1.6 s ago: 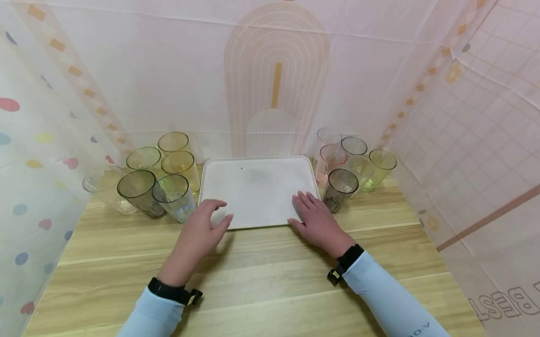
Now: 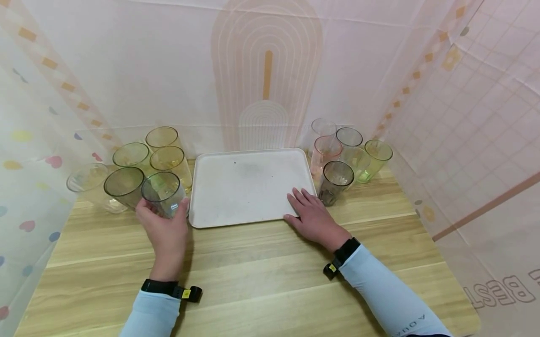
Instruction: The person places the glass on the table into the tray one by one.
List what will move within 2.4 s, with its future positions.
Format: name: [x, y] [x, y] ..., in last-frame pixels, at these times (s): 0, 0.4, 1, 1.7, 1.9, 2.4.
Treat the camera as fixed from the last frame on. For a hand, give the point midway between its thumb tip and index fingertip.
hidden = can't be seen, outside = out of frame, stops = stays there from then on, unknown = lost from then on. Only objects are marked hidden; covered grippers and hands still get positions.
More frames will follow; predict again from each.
blue tinted glass: [165, 195] [182, 189] [212, 164] [205, 145] stops
left hand: [158, 196] [175, 191] [200, 166] [191, 147] stops

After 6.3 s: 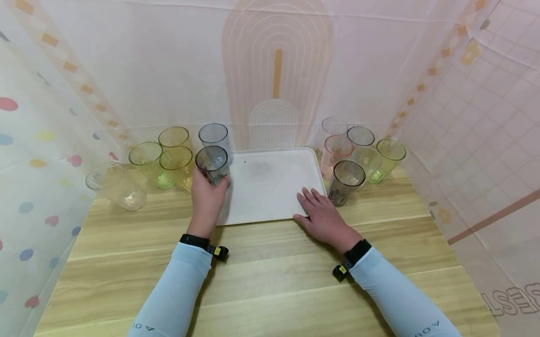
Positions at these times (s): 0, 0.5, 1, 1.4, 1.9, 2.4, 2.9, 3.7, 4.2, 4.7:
clear glass: [116, 186] [116, 186] [116, 186] [116, 186] [115, 185] [121, 189] [155, 196] [209, 193] stops
left hand: [204, 167] [206, 168] [174, 189] [86, 188] [105, 182] [113, 186] [154, 194] [202, 194] [201, 196] [203, 206]

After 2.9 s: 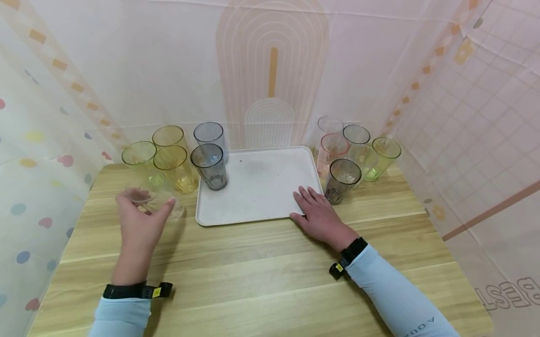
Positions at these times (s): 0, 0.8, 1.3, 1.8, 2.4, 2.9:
clear glass: [149, 197] [204, 192] stops
left hand: [149, 194] [197, 194] [196, 195] [199, 206] stops

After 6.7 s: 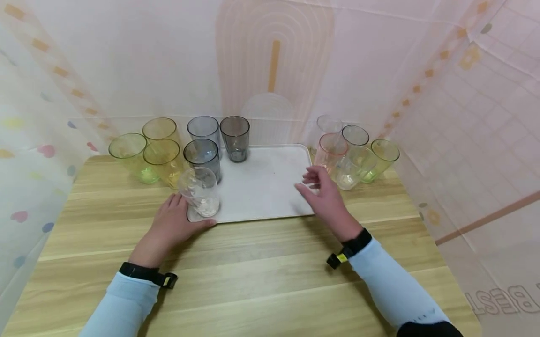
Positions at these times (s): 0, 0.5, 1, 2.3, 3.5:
clear glass: [354, 168] [354, 168] [355, 168] [274, 167] [237, 161]
right hand: [288, 177] [347, 177] [340, 170] [262, 168] [227, 165]

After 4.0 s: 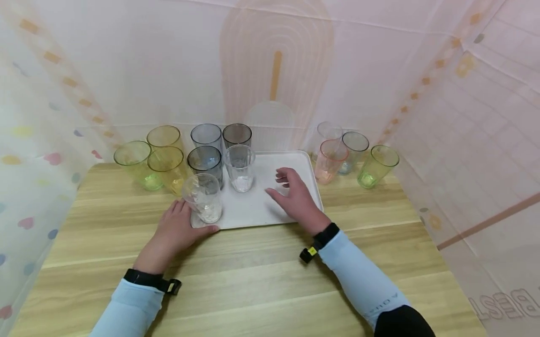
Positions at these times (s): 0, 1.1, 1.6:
right hand: [260, 180] [316, 164] [317, 162]

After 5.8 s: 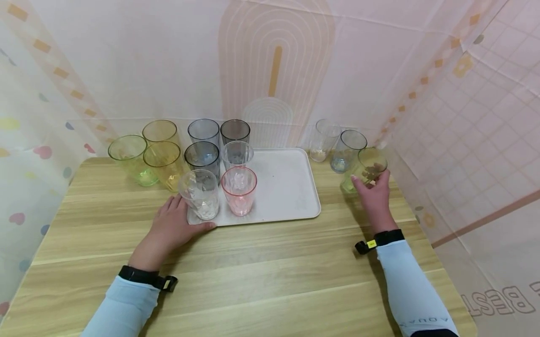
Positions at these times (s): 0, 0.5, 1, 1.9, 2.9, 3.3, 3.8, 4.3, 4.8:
green tinted glass: [365, 169] [308, 161] [271, 143] [266, 142] stops
blue tinted glass: [348, 151] [348, 151] [348, 151] [348, 151] [348, 151] [348, 150] [348, 153] [321, 157] [279, 161]
right hand: [349, 170] [294, 162] [259, 144] [255, 143] [343, 160] [340, 148] [335, 150] [308, 156] [267, 161]

